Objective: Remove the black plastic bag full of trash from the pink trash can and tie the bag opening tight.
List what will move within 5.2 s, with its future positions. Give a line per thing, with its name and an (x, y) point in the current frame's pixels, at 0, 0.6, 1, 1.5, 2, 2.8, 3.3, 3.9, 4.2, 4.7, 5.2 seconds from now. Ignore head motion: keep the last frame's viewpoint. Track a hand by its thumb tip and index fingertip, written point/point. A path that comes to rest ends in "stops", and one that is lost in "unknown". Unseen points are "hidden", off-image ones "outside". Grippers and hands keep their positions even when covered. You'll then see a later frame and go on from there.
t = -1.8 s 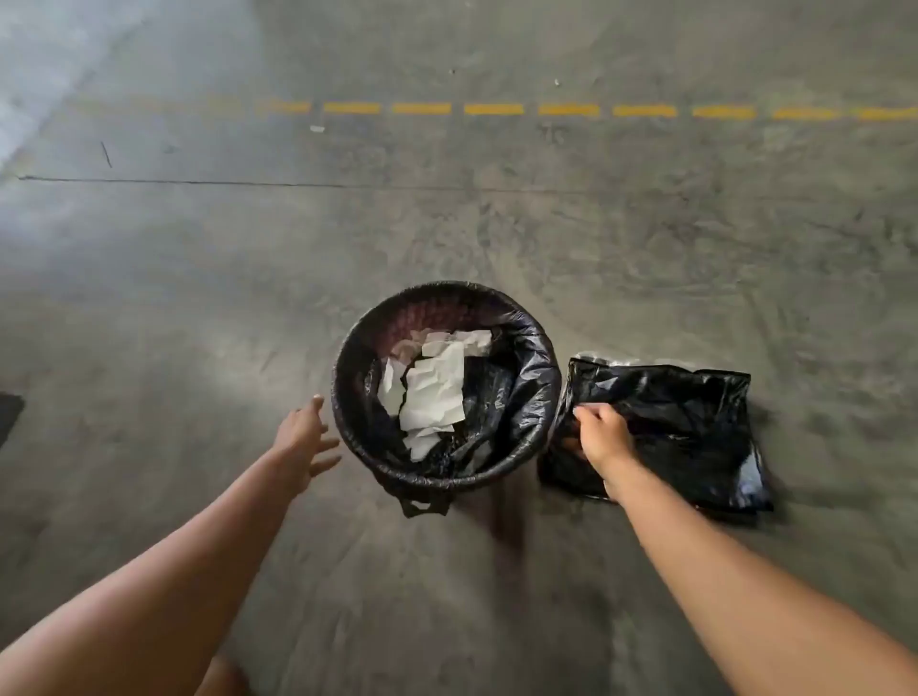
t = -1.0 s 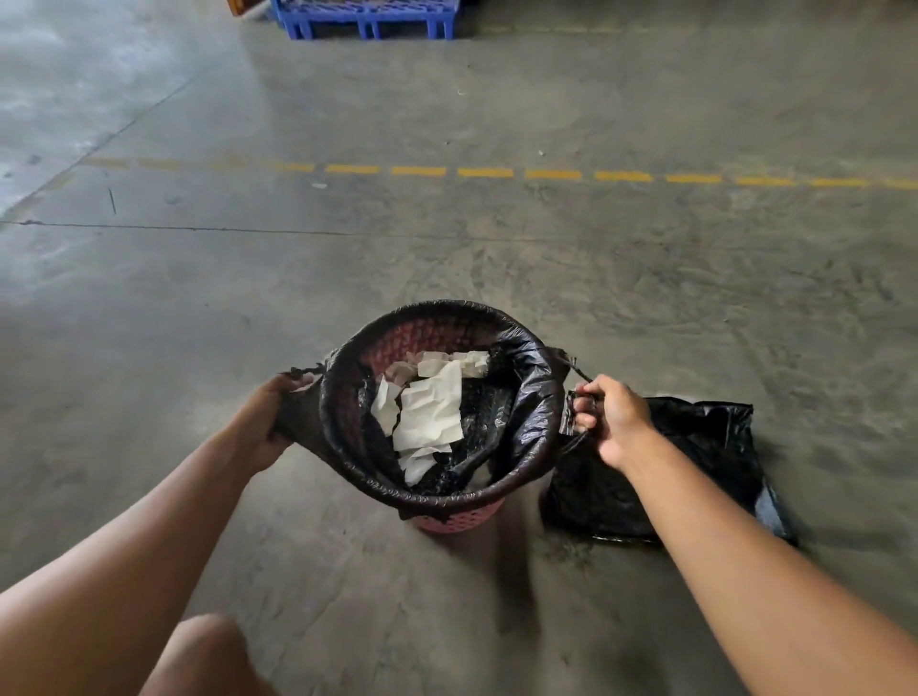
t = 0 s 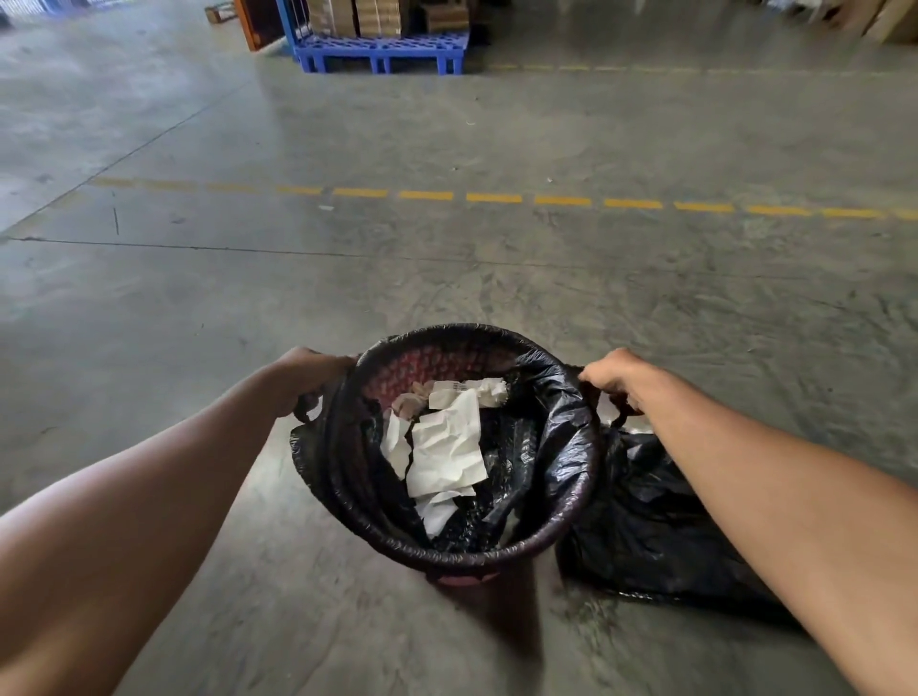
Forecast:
black bag filled with trash: (453, 451) (455, 443) (456, 434) (456, 456) (458, 456) (451, 434) (459, 456) (465, 481) (457, 483) (454, 449) (449, 456)
left hand: (363, 363)/(340, 384) (375, 313)/(377, 320) (359, 312)/(362, 322) (346, 423)/(336, 397) (358, 499)/(356, 504) (312, 360)/(312, 372) (432, 346)/(448, 321) (477, 417)/(506, 390) (486, 373)/(497, 351) (431, 317)/(466, 336) (402, 317)/(413, 379)
right hand: (575, 382)/(587, 386) (551, 317)/(551, 325) (581, 312)/(580, 317) (567, 404)/(581, 394) (566, 491)/(565, 479) (622, 311)/(621, 345) (484, 336)/(483, 369) (432, 367)/(433, 365) (395, 336)/(403, 342) (451, 325)/(444, 307) (437, 325)/(442, 333)

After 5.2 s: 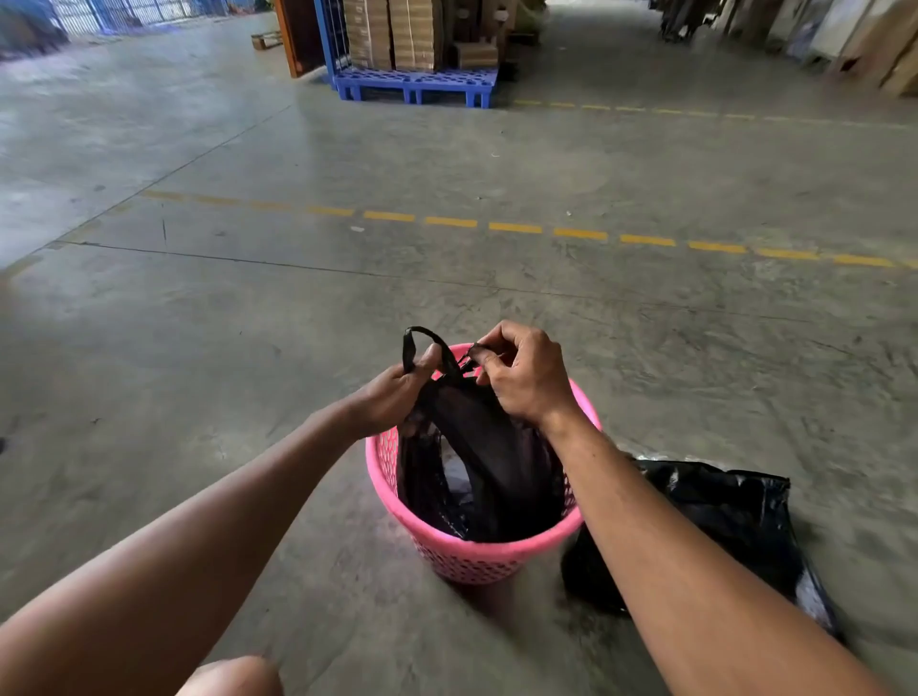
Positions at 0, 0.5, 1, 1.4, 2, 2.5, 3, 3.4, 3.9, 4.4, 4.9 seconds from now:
black bag filled with trash: (478, 465) (463, 476) (457, 478) (472, 481) (483, 473) (486, 475) (493, 476) (492, 477) (482, 479) stops
left hand: (445, 343)/(448, 396) (428, 335)/(468, 369) (434, 394)/(435, 396) (452, 419)/(479, 406) (394, 438)/(388, 467) (500, 383)/(481, 370) (520, 391)/(530, 381) (489, 389)/(499, 416) (469, 385)/(480, 380) (467, 395)/(478, 388) (445, 422)/(442, 425)
right hand: (474, 351)/(478, 358) (469, 385)/(470, 384) (478, 385)/(476, 376) (456, 377)/(449, 372) (576, 400)/(565, 396) (541, 368)/(533, 366) (540, 393)/(516, 359) (557, 385)/(546, 378) (524, 469)/(514, 464) (486, 415)/(488, 410) (530, 445)/(520, 444)

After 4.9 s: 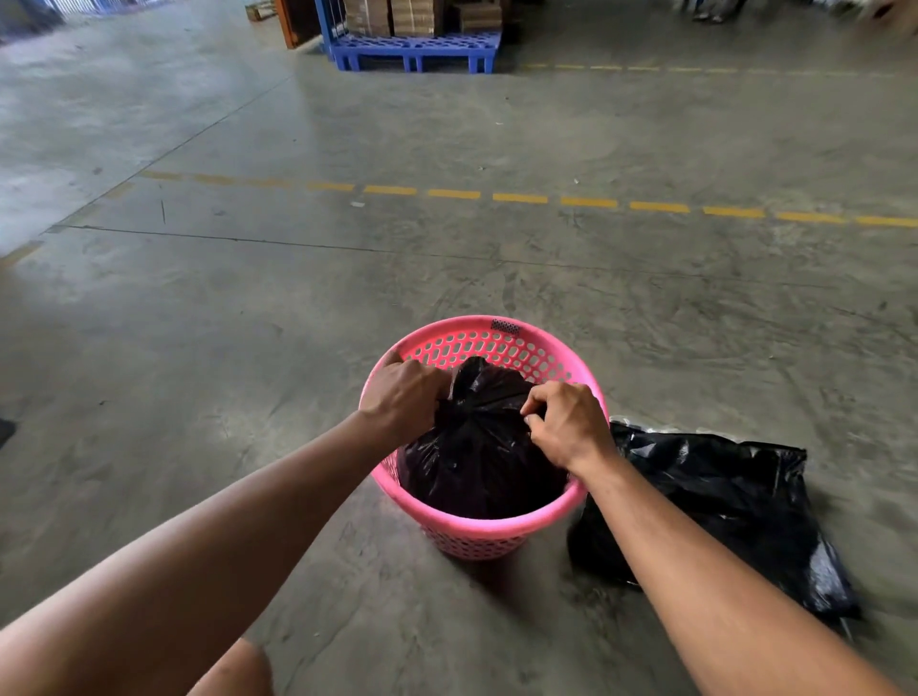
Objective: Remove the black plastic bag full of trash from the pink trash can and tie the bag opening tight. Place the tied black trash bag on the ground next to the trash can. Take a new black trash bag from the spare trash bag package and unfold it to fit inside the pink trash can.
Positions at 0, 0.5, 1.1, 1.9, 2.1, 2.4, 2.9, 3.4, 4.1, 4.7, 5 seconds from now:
black bag filled with trash: (479, 448) (489, 447) (481, 342) (254, 364) (307, 438) (320, 465) (321, 428) stops
empty black trash bag: (714, 514) (714, 514) (714, 514) (714, 514) (714, 514) (714, 514) (714, 514) (717, 515) (719, 511) (797, 435) (757, 334)
left hand: (442, 395)/(439, 399) (480, 420)/(476, 401) (418, 217)/(415, 216) (248, 270)/(248, 273) (283, 362)/(279, 367) (316, 364)/(278, 371) (729, 310)/(726, 303) (642, 555)/(585, 526) (633, 522)/(609, 509) (700, 380)/(691, 378) (649, 274)/(645, 281)
right hand: (531, 417)/(521, 416) (599, 428)/(611, 432) (598, 437)/(604, 444) (595, 437)/(590, 447) (596, 437)/(590, 449) (594, 433)/(586, 449) (743, 444)/(740, 464) (840, 594)/(848, 610) (830, 593)/(848, 588) outside (908, 328)/(892, 349)

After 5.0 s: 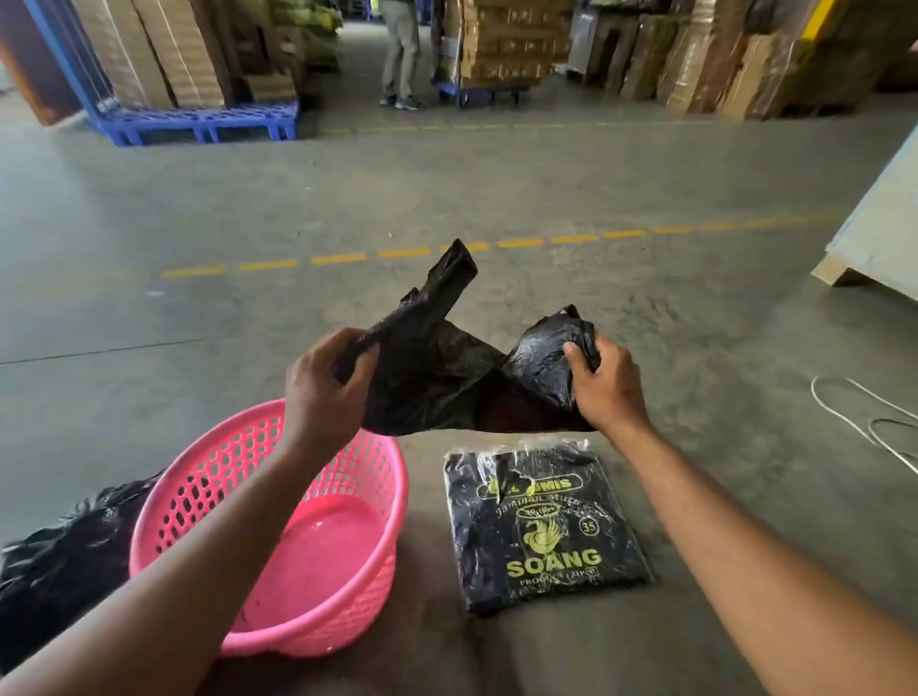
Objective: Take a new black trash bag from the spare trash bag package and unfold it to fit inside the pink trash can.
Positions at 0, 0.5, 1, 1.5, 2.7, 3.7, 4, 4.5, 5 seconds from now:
empty black trash bag: (473, 379) (226, 400) (278, 518) (281, 551) (199, 544) (251, 525) (245, 515) (274, 574) (286, 538)
left hand: (376, 350)/(377, 355) (70, 356)/(81, 369) (210, 467)/(201, 475) (222, 502)/(221, 499) (75, 588)/(71, 546) (144, 589)/(145, 493) (161, 613)/(157, 463) outside/(135, 536) (133, 593)/(151, 499)
right hand: (573, 347)/(573, 362) (330, 357)/(323, 355) (330, 493)/(335, 473) (342, 487)/(330, 484) (247, 507)/(247, 497) (330, 518)/(321, 492) (322, 564)/(282, 442) (358, 606)/(383, 484) (411, 478)/(408, 476)

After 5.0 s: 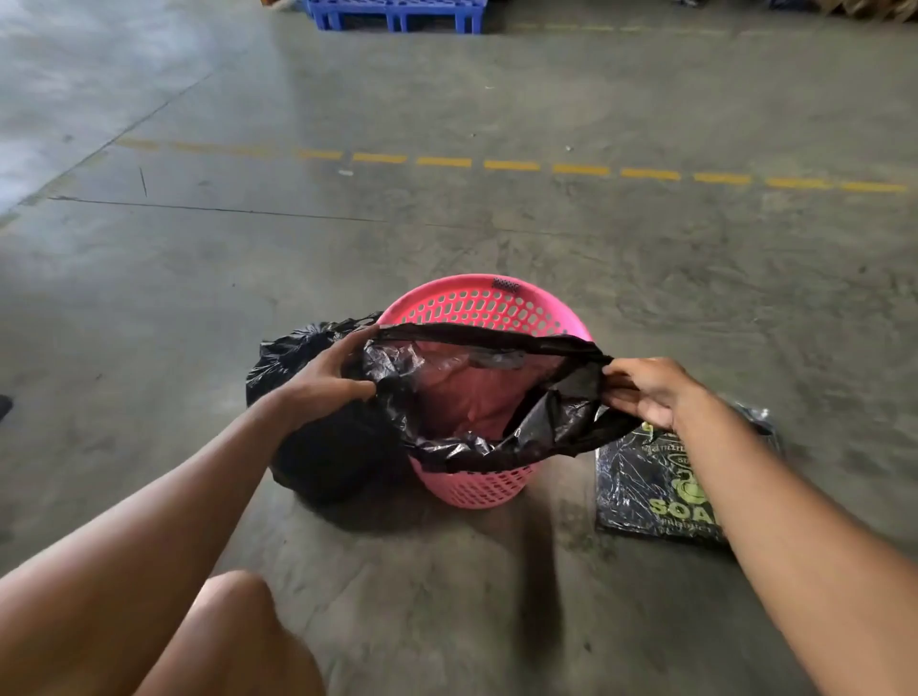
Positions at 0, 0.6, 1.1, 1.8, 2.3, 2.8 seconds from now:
left hand: (373, 398)/(384, 331) (399, 330)/(392, 321) (400, 300)/(401, 302) (408, 283)/(400, 292) (403, 335)/(406, 342) (403, 312)/(411, 331)
right hand: (607, 380)/(608, 376) (602, 328)/(611, 310) (574, 303)/(570, 303) (557, 288)/(561, 296) (557, 320)/(561, 325) (570, 322)/(572, 336)

